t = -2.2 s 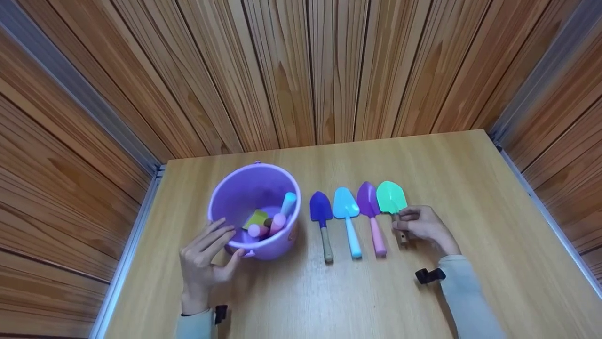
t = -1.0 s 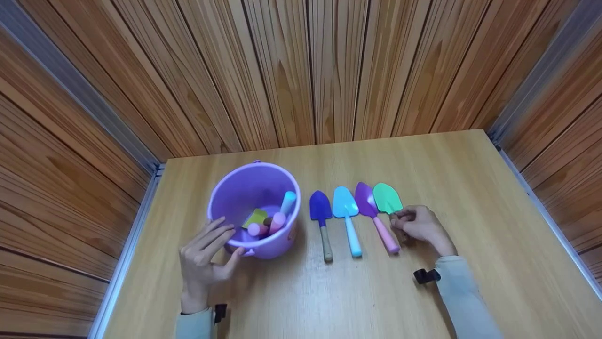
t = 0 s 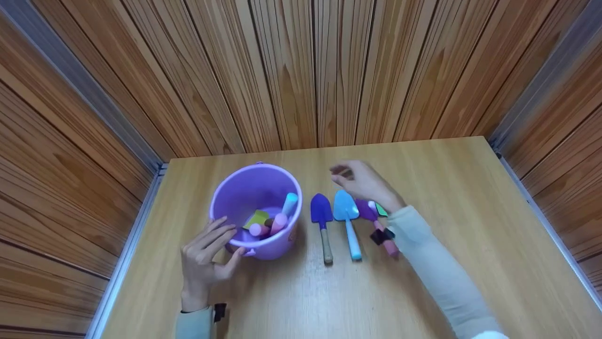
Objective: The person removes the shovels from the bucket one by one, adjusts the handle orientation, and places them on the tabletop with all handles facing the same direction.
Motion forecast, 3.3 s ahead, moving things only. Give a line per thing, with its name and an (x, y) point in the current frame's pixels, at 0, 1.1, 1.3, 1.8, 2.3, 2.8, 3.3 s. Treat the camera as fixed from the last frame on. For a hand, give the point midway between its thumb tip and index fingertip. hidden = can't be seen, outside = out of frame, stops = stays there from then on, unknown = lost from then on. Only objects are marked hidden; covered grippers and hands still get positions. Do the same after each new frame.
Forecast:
yellow shovel with wooden handle: (262, 219) (262, 219) (262, 219) (260, 219) (257, 220) (257, 211) (259, 198)
right hand: (336, 175) (281, 213) (277, 216) (270, 219) (271, 207) (271, 200) (270, 190)

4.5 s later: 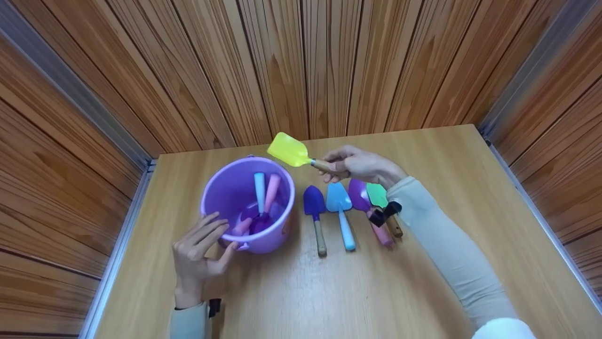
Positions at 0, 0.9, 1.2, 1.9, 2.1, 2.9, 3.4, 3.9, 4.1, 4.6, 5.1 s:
yellow shovel with wooden handle: (304, 159) (360, 176) (378, 180) (402, 201) stops
right hand: (326, 167) (376, 187) (392, 193) (414, 207) (415, 209) (417, 214) (414, 217) (410, 201) (395, 189) (330, 169) (277, 184)

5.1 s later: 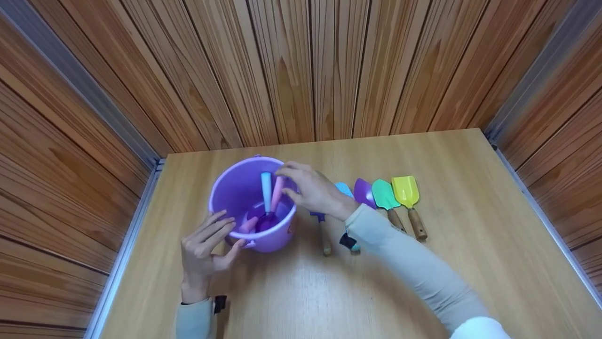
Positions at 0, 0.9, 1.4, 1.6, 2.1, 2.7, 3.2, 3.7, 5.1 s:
square purple shovel with pink handle: (273, 209) (269, 218) (269, 221) (271, 218) (277, 202) (285, 173) (300, 166) (330, 164) (413, 186)
right hand: (284, 183) (272, 206) (275, 202) (276, 195) (290, 182) (310, 171) (330, 177) (351, 184) (425, 202)

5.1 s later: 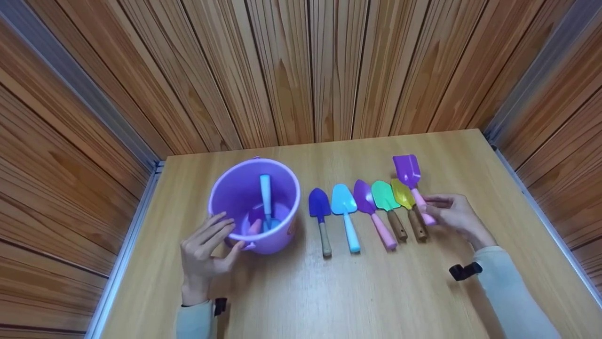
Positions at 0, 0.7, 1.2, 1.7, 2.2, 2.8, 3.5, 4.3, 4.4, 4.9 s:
square purple shovel with pink handle: (413, 187) (430, 199) (433, 204) stops
rounded light blue shovel: (267, 206) (267, 206) (267, 206) (267, 206) (267, 206) (267, 206) (267, 206) (267, 206) (268, 219) (269, 220)
right hand: (425, 203) (444, 212) (446, 218) (446, 218) (447, 218) (417, 198) (304, 179) (259, 205) (260, 207) (267, 209)

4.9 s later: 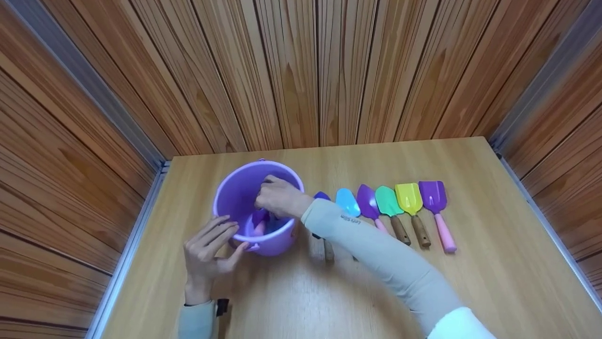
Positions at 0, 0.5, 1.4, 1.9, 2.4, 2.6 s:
rounded light blue shovel: (273, 221) (276, 221) (274, 220) (278, 210) (283, 198) (288, 182)
right hand: (270, 211) (277, 211) (281, 203) (290, 191) (305, 179) (312, 170)

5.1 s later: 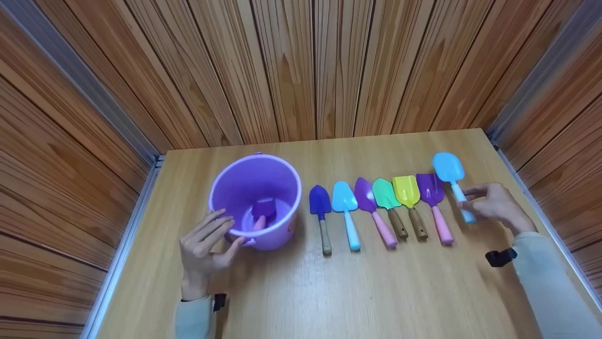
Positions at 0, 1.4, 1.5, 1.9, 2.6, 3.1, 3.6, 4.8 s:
rounded light blue shovel: (453, 184) (462, 201) stops
right hand: (463, 199) (472, 214) (471, 215) (470, 212) (411, 168) (317, 173) (262, 201) (272, 213)

